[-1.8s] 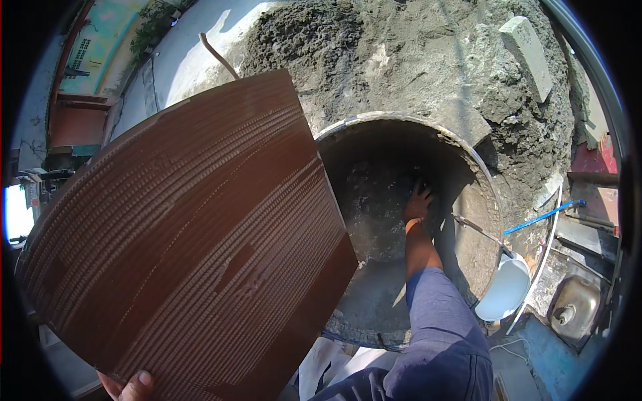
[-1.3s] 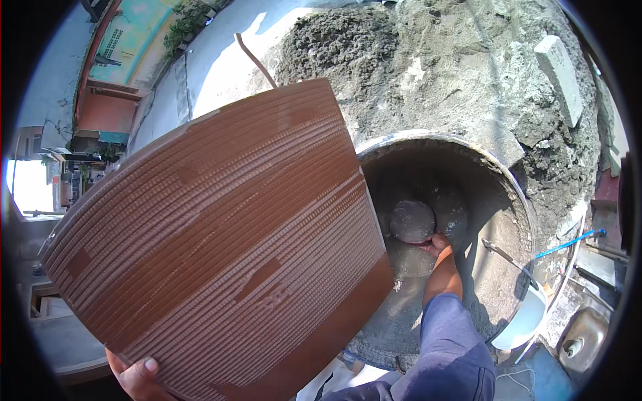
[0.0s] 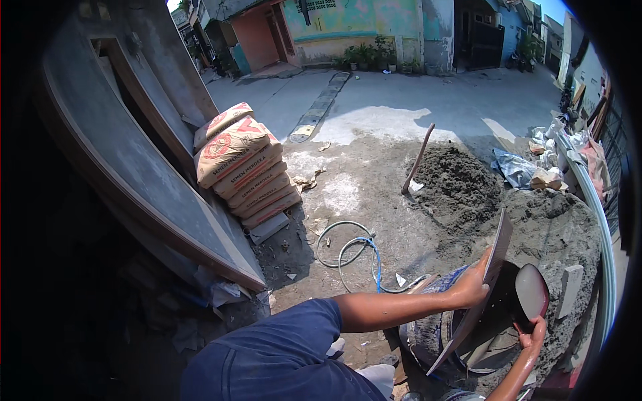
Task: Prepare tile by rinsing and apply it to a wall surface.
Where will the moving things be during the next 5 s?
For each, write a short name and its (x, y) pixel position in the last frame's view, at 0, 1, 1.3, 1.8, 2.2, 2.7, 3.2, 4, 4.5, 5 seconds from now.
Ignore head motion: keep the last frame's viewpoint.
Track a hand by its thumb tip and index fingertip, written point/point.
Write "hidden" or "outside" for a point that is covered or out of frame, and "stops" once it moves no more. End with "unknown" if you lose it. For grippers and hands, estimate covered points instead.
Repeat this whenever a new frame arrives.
square ceramic tile with brown ribbed back: (475, 299) (485, 317) (485, 318) (488, 313) (489, 318) (493, 322) (487, 317) (491, 309) (486, 303) (495, 279)
dark red plastic water scoop: (530, 295) (517, 280) (521, 272) (535, 258) (538, 254) (545, 253) (522, 296) (516, 315) (494, 323) (456, 318)
left hand: (480, 286)/(485, 243) (489, 313)/(485, 277) (491, 314)/(489, 275) (486, 304)/(489, 279) (495, 295)/(493, 261) (505, 273)/(511, 235) (499, 273)/(504, 252) (502, 269)/(505, 252) (474, 312)/(473, 279) (482, 283)/(484, 236)
right hand: (533, 318)/(529, 310) (532, 297)/(532, 296) (539, 285)/(537, 287) (555, 272)/(554, 268) (559, 265)/(557, 263) (564, 263)/(562, 264) (540, 305)/(537, 297) (533, 328)/(537, 308) (504, 330)/(505, 327) (478, 317)/(477, 320)

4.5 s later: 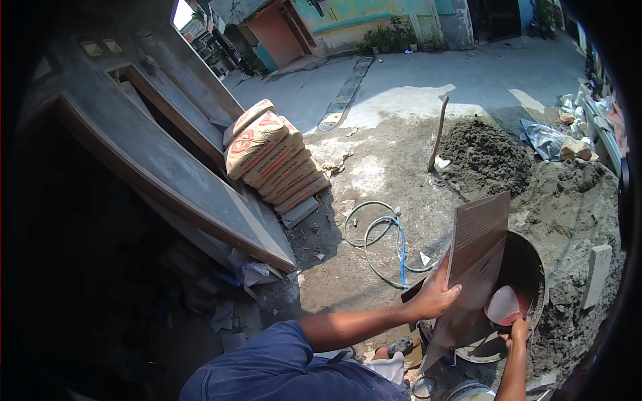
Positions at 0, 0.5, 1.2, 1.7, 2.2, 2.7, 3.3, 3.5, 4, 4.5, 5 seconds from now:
square ceramic tile with brown ribbed back: (469, 276) (469, 245) (480, 232) (476, 225) (463, 241) (448, 254) (445, 248) (455, 258) (466, 279) (471, 294) (475, 300)
dark red plastic water scoop: (506, 306) (473, 299) hidden hidden (479, 291) (512, 272) (524, 286) (530, 285) (524, 249) (527, 237) (541, 223)
left hand: (456, 285)/(452, 246) (448, 247)/(452, 195) (466, 254)/(452, 199) (455, 251)/(445, 194) (428, 243)/(425, 203) (424, 238)/(430, 204) (427, 248)/(431, 212) (441, 261)/(443, 214) (463, 273)/(464, 222) (474, 272)/(476, 225) (502, 254)/(500, 195)
right hand: (515, 315)/(518, 311) (496, 298)/(496, 302) (476, 309)/(482, 303) (472, 313)/(477, 307) (478, 300)/(479, 297) (512, 294)/(518, 285) (522, 311)/(531, 300) (534, 306)/(538, 295) (543, 274)/(544, 266) (557, 255)/(551, 249) (581, 243)/(573, 247)

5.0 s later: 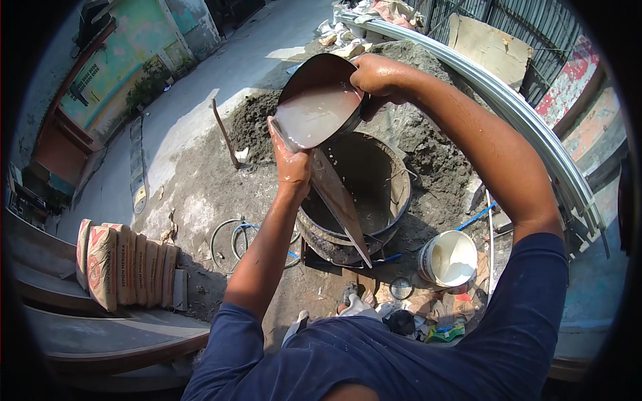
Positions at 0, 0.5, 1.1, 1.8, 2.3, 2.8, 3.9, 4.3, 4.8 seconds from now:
square ceramic tile with brown ribbed back: (329, 190) (334, 193) (329, 177) (329, 186) (319, 185) (318, 186) (294, 158) (284, 160) (279, 182)
dark red plastic water scoop: (319, 102) (343, 99) (377, 110) (336, 112) (350, 165) (344, 171) (351, 204) (355, 195) (360, 186)
left hand: (312, 146)/(277, 117) (326, 131)/(288, 110) (345, 153)/(298, 107) (321, 138)/(297, 123) (303, 152)/(293, 128) (303, 152)/(295, 129) (273, 175)/(252, 155) (274, 184)/(251, 169) (258, 199)/(248, 184)
right hand: (361, 82)/(358, 91) (381, 84)/(373, 84) (408, 101)/(400, 100) (371, 99)/(365, 96) (377, 156)/(380, 146) (365, 167)/(371, 138) (354, 202)/(355, 193) (348, 217)/(346, 208) (373, 190)/(376, 186)

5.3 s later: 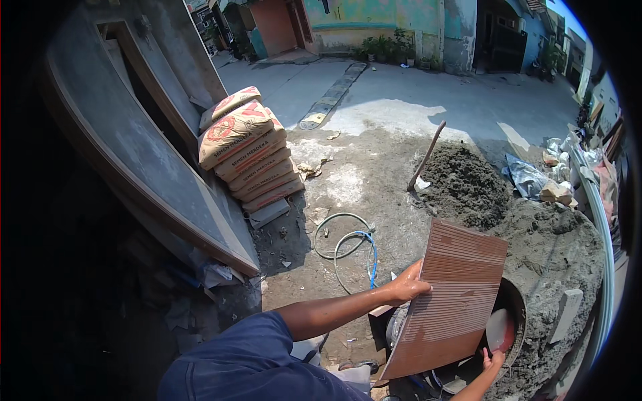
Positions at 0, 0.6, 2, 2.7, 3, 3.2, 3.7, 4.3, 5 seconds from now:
square ceramic tile with brown ribbed back: (449, 299) (449, 300) (483, 312) (479, 316) (480, 322) (478, 318) (481, 332) (489, 340) (490, 333)
dark red plastic water scoop: (501, 332) (499, 332) (570, 230) (574, 247) (562, 260) (558, 265) (559, 254) (572, 238) (506, 328)
left hand: (429, 290)/(439, 263) (425, 284)/(433, 263) (503, 275)/(515, 260) (503, 277)/(514, 262) (503, 285)/(514, 267) (498, 282)/(509, 264) (477, 315)/(499, 291) (471, 341)/(495, 317) (454, 357)/(469, 337)
right hand: (495, 350)/(500, 344) (497, 354)/(503, 344) (582, 265)/(590, 261) (592, 267)/(588, 268) (578, 278)/(575, 280) (580, 279)/(574, 280) (580, 267)/(576, 260) (590, 246)/(593, 236) (518, 338)/(524, 333)

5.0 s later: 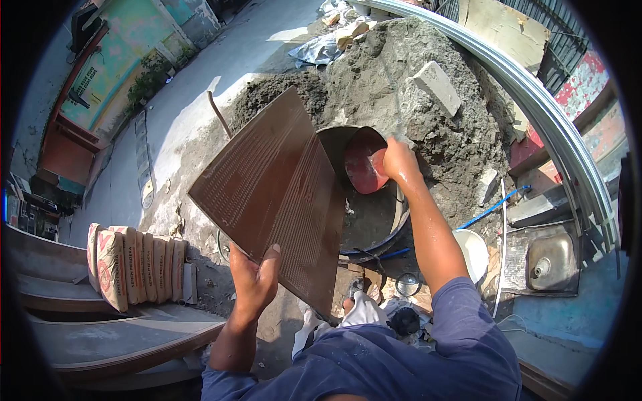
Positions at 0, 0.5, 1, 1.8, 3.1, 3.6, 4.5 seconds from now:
square ceramic tile with brown ribbed back: (281, 200) (279, 194) (282, 178) (262, 181) (338, 120) (332, 121) (330, 123)
dark red plastic water scoop: (366, 160) (364, 200) (370, 234) (361, 180) (364, 49) (383, 56) (434, 79)
left hand: (273, 248)/(259, 225) (264, 258)/(240, 229) (258, 225)/(237, 206) (247, 181)/(245, 151) (298, 54)/(298, 54) (287, 54)/(288, 55) (276, 55)/(280, 54)
right hand: (388, 153)/(390, 144) (373, 196)/(375, 195) (371, 238)/(371, 231) (380, 185)/(375, 178) (424, 45)/(422, 46) (445, 33)/(427, 27) (493, 55)/(468, 48)

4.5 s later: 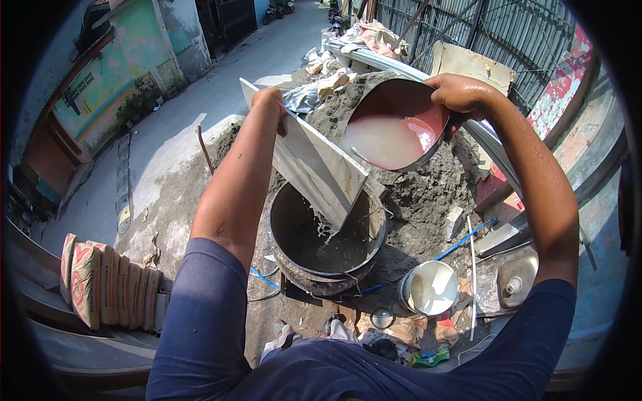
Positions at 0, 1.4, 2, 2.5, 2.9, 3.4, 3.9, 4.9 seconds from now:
square ceramic tile with brown ribbed back: (311, 162) (319, 165) (284, 179) (277, 215) (276, 211) (273, 201) (256, 198) (276, 218)
dark red plastic water scoop: (397, 125) (375, 125) (318, 133) (289, 160) (300, 160) (330, 243) (341, 266) (338, 209)
left hand: (272, 100)/(275, 100) (287, 111)/(289, 113) (266, 140)/(268, 135) (254, 170)/(257, 152) (255, 200)/(256, 177) (251, 222)/(237, 199) (249, 222)/(223, 205) (264, 223)/(253, 203)
right hand: (440, 104)/(423, 101) (413, 100)/(397, 99) (343, 104)/(345, 113) (305, 141)/(306, 136) (322, 151)/(324, 136) (341, 232)/(345, 231) (340, 270)/(338, 261) (355, 216)/(352, 207)

